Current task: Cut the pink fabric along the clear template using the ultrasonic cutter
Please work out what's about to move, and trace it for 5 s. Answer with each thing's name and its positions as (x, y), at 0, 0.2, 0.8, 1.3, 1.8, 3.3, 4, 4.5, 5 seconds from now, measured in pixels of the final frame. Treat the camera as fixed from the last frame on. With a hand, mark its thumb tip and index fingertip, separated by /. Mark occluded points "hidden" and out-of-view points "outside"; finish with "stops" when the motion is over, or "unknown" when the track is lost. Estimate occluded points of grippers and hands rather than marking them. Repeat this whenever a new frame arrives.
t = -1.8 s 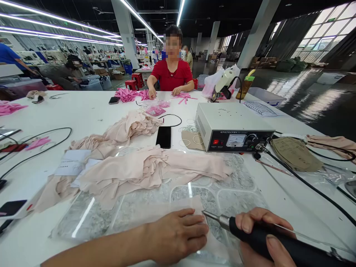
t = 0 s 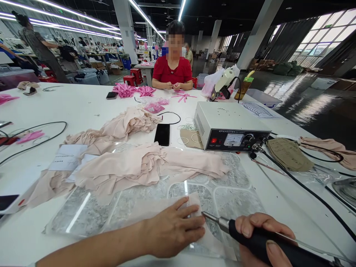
black handheld ultrasonic cutter: (284, 252) (283, 253) outside outside outside outside (307, 251) outside hidden
pale pink fabric piece: (167, 222) (168, 222) (164, 213) (165, 212) (163, 210) stops
left hand: (195, 238)/(202, 232) (195, 238)/(202, 232) (191, 233)/(201, 231) (196, 241)/(205, 238) (199, 248)/(207, 237) outside/(217, 240) outside/(219, 239) stops
right hand: (270, 235)/(267, 232) (266, 232)/(265, 233) outside/(301, 264) outside outside (304, 262)/(294, 252) (265, 222)/(261, 215) outside unknown

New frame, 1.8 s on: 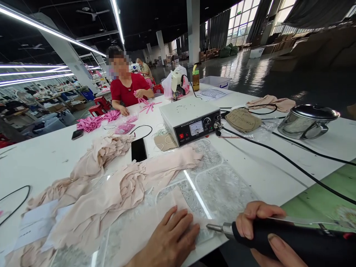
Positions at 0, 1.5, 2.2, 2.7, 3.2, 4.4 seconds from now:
black handheld ultrasonic cutter: (295, 242) (261, 216) (247, 198) (282, 224) hidden (248, 216)
left hand: (194, 243)/(199, 228) (216, 263)/(208, 226) (213, 257)/(208, 225) (213, 257)/(208, 226) (212, 255)/(209, 225) (215, 256)/(209, 225)
right hand: (272, 228)/(263, 221) (249, 208)/(244, 204) (219, 191)/(217, 187) (276, 218)/(267, 210) unknown

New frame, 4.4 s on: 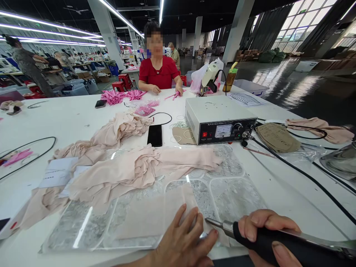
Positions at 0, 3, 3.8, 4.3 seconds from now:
pale pink fabric piece: (159, 213) (133, 203) (116, 177) (121, 174)
left hand: (217, 262)/(217, 231) (108, 203)/(119, 191) (120, 178)/(127, 174) (128, 179)/(131, 181)
right hand: (281, 238)/(273, 232) (149, 172)/(157, 171) (171, 178)/(175, 176) (178, 194)/(180, 191)

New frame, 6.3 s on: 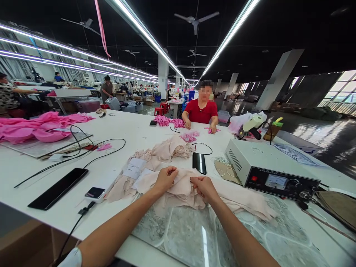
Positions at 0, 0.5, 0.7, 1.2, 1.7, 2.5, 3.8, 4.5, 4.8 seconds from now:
pale pink fabric piece: (179, 185) (179, 184) (182, 187) (189, 194) (213, 221) (192, 217) (198, 219) (208, 233) (218, 230)
left hand: (180, 170)/(179, 173) (186, 171)/(185, 172) (193, 170)/(191, 168) (187, 167)/(186, 165) (210, 212)/(214, 203) (163, 201)/(164, 197) (178, 192)/(178, 199) (201, 252)/(209, 246) (217, 243)/(222, 248)
right hand: (190, 176)/(190, 179) (190, 176)/(190, 176) (190, 177)/(190, 178) (207, 189)/(210, 196) (241, 219)/(239, 223) (222, 213)/(214, 203) (200, 204)/(192, 204) (268, 263)/outside outside

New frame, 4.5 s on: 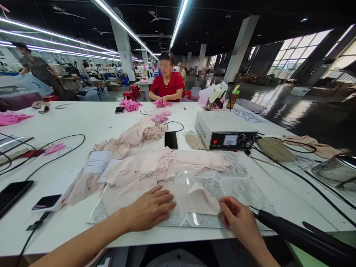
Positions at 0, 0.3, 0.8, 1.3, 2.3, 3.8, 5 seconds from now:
pale pink fabric piece: (175, 199) (182, 194) (184, 191) (185, 188) (173, 198) (165, 202) (176, 185)
left hand: (169, 215)/(176, 208) (180, 204)/(186, 206) (215, 205)/(219, 206) (213, 206)/(218, 208) (140, 194)/(145, 192) (126, 195)/(132, 194) (156, 181)/(158, 182)
right hand: (219, 202)/(217, 207) (236, 217)/(231, 218) (240, 222)/(232, 215) (243, 227)/(227, 214) (198, 212)/(192, 207) (173, 195)/(169, 198) (189, 170)/(192, 173)

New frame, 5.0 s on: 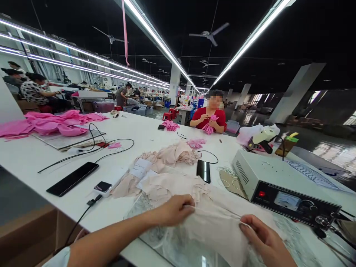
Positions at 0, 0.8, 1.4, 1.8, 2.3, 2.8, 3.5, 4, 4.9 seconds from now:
pale pink fabric piece: (214, 226) (230, 207) (236, 211) (225, 242) outside outside outside outside outside
left hand: (191, 210)/(191, 211) (226, 205)/(226, 198) (237, 202)/(233, 205) (204, 237)/(200, 243) outside outside outside outside outside
right hand: (234, 216)/(236, 222) (257, 221)/(257, 219) (249, 212)/(252, 206) outside/(244, 266) outside outside outside outside outside

